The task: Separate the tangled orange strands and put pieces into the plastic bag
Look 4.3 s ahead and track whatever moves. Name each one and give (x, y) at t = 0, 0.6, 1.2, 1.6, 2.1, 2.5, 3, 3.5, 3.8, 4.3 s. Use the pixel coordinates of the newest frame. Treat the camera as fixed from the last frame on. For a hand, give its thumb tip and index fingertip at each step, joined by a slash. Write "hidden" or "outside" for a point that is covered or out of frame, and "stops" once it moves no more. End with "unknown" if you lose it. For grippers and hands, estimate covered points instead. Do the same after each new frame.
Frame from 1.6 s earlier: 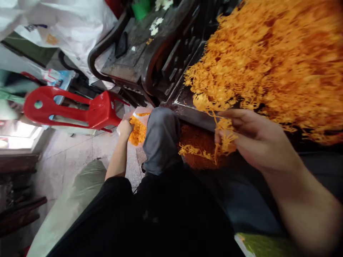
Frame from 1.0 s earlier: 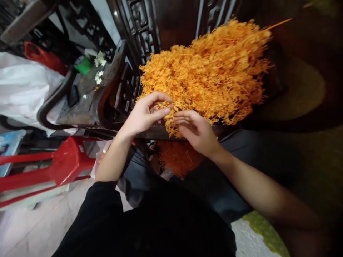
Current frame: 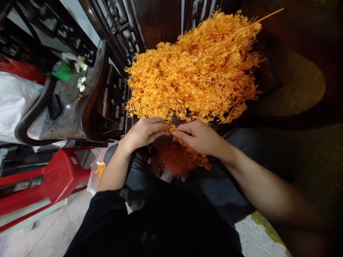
orange branching sprig: (185, 144) (207, 146) (178, 133) (182, 129) (187, 148) outside outside outside outside outside
left hand: (169, 134)/(173, 130) (154, 114)/(152, 117) (176, 121)/(175, 131) (157, 91)/(156, 106) (184, 143)/(187, 147) outside outside outside outside outside/(111, 238)
right hand: (172, 133)/(177, 142) (203, 124)/(206, 133) (182, 136)/(185, 144) (180, 132)/(188, 143) (191, 150)/(188, 150) outside unknown

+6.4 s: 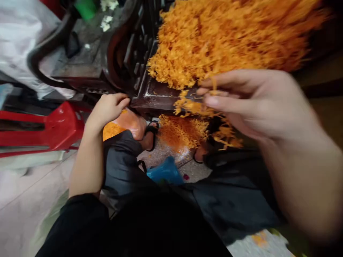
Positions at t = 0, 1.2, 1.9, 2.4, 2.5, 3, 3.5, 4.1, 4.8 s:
orange branching sprig: (206, 114) (189, 115) (187, 117) (199, 95) (195, 97) (204, 86) (201, 92) (212, 101) (219, 100)
left hand: (142, 99)/(138, 97) (184, 93)/(180, 92) (176, 84)/(167, 87) (158, 69)/(149, 66) (159, 70)/(152, 69) (204, 94)/(188, 102) (204, 86)/(194, 89) (163, 73)/(162, 75) (146, 53)/(148, 79)
right hand: (205, 102)/(210, 84) (176, 96)/(185, 100) (181, 109)/(202, 119) (203, 85)/(202, 87) (199, 87)/(200, 87) (202, 71)/(200, 80) (195, 80)/(199, 85) (214, 81)/(221, 82) (221, 78)/(228, 80)

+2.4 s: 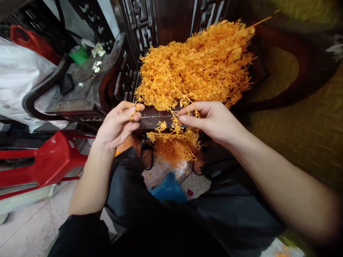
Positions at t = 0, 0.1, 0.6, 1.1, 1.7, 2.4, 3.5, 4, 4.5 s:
orange branching sprig: (176, 125) (173, 126) (178, 119) (177, 123) (186, 128) (193, 125) (121, 147) (131, 137) (173, 121)
left hand: (140, 111)/(133, 109) (140, 112)/(135, 112) (179, 124)/(169, 130) (177, 119)/(172, 119) (144, 113)/(144, 113) (129, 103)/(134, 117) unknown
right hand: (176, 119)/(178, 118) (174, 120)/(176, 117) (171, 113)/(174, 114) (170, 115)/(174, 116) (184, 114)/(190, 114) (190, 110)/(195, 110) (119, 143)/(124, 141) (133, 136)/(135, 131) (176, 106)/(181, 110)

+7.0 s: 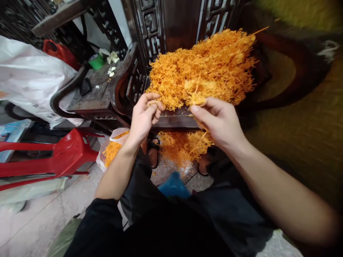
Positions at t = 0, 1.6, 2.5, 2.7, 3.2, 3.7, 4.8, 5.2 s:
orange branching sprig: (198, 107) (197, 150) (185, 144) (196, 164) (185, 132) (180, 123) (183, 125) (181, 123)
left hand: (155, 102)/(157, 101) (136, 93)/(134, 104) (192, 137)/(169, 142) (170, 101)/(157, 119) (162, 102)/(164, 105) (190, 131)/(179, 122) (144, 95)/(146, 107) (123, 139)/(119, 141)
right hand: (192, 106)/(196, 114) (176, 140)/(188, 151) (180, 150)/(193, 156) (181, 159)/(200, 163) (191, 104)/(191, 114) (181, 117)/(199, 116) (191, 116)/(194, 112) (194, 110)/(196, 107)

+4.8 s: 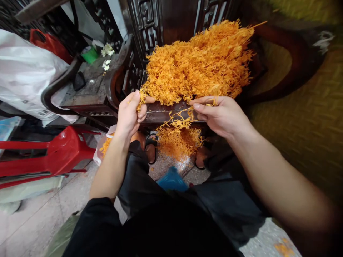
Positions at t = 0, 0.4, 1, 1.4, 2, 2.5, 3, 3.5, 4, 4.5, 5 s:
orange branching sprig: (182, 118) (180, 116) (179, 116) (186, 107) (177, 115) (181, 109) (176, 113) (174, 112) (173, 118) (175, 109) (178, 107)
left hand: (142, 86)/(144, 100) (121, 134)/(116, 137) (124, 134)/(116, 140) (176, 111)/(174, 112) (175, 103)/(170, 106) (183, 113)/(172, 98) (171, 99)/(159, 96) (180, 111)/(165, 94) (180, 123)/(172, 94) (180, 111)/(171, 97) (181, 105)/(180, 106)
right hand: (190, 107)/(193, 104) (193, 101)/(195, 98) (196, 100)/(197, 98) (199, 96)/(199, 98) (191, 122)/(182, 107) (198, 95)/(197, 97) (186, 109)/(194, 103) (178, 113)/(177, 113) (175, 116)/(177, 119) (188, 96)/(189, 102) (189, 98)/(190, 102)

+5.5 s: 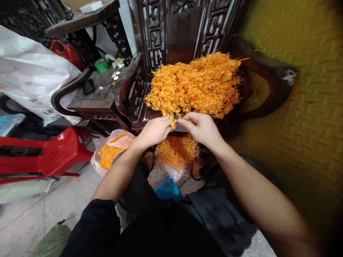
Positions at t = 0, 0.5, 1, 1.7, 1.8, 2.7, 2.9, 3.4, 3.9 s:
orange branching sprig: (174, 120) (202, 111) (195, 103) (176, 117) (170, 121) (122, 139) (125, 145) (156, 144) hidden
left hand: (174, 125)/(171, 130) (168, 123)/(171, 126) (186, 126)/(176, 136) (164, 115)/(170, 127) (167, 121)/(161, 134) (121, 138)/(121, 144) (105, 144)/(109, 147) (117, 153)/(113, 150) (108, 139)/(110, 137)
right hand: (175, 122)/(181, 127) (208, 101)/(211, 108) (205, 102)/(201, 104) (183, 122)/(179, 124) (181, 118)/(178, 119) (123, 143)/(125, 145) (127, 142)/(129, 144) (158, 144)/(163, 144) (170, 120)/(170, 119)

